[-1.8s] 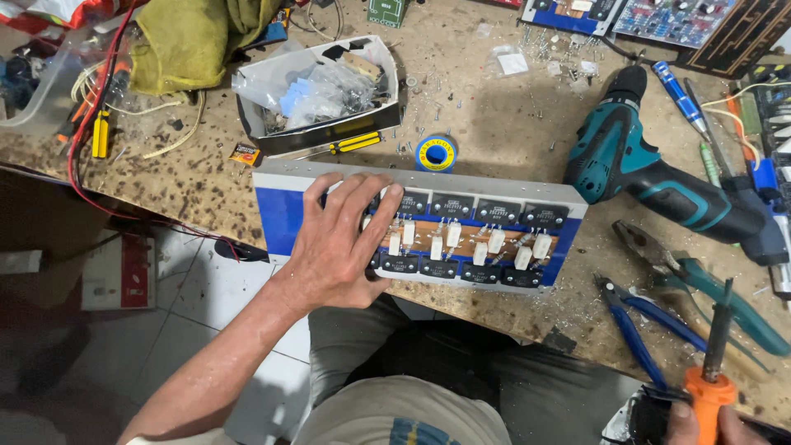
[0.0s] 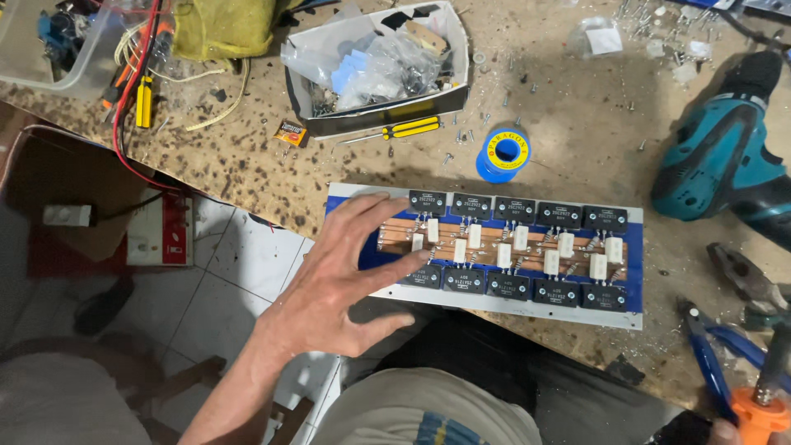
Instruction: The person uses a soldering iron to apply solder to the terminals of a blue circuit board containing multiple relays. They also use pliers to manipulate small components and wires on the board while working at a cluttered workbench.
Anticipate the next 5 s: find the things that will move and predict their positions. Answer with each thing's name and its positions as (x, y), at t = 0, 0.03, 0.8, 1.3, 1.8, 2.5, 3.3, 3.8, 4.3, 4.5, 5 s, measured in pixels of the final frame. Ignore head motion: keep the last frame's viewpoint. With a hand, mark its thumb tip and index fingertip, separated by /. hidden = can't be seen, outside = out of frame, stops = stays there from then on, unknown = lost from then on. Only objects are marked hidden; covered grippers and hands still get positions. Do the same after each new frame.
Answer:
blue circuit board on aluminum heatsink: (482, 253) (481, 253) (484, 252) (485, 252) (492, 251) (475, 254) (429, 247) (432, 248) (436, 255) stops
orange-handled soldering iron: (759, 405) (758, 404) (752, 408) (751, 423) (754, 429) outside (726, 417) (715, 413) stops
left hand: (416, 318)/(428, 256) (417, 317)/(430, 256) (423, 303)/(445, 251) (427, 305)/(449, 261) (431, 307)/(451, 260) (388, 304)/(401, 181) (362, 279)/(352, 188) (370, 299)/(355, 194) (366, 310)/(353, 207) stops
right hand: (764, 391)/(716, 364) (771, 410)/(721, 379) (731, 410)/(734, 406) (725, 438)/(771, 442) (733, 444)/outside outside (704, 424)/(709, 444) (695, 425)/(719, 432) (692, 424)/(715, 438) (691, 417)/(695, 440) (686, 419)/(705, 438)

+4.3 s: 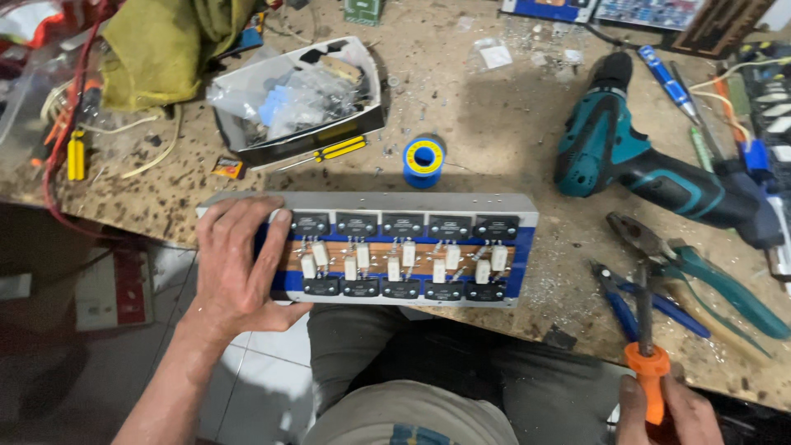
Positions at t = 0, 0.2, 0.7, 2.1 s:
left hand: (310, 309)/(285, 216) (309, 309)/(283, 218) (309, 309)/(284, 216) (305, 292)/(296, 193)
right hand: (629, 373)/(651, 383) (630, 368)/(639, 390) (625, 371)/(645, 385) (642, 377)/(667, 373)

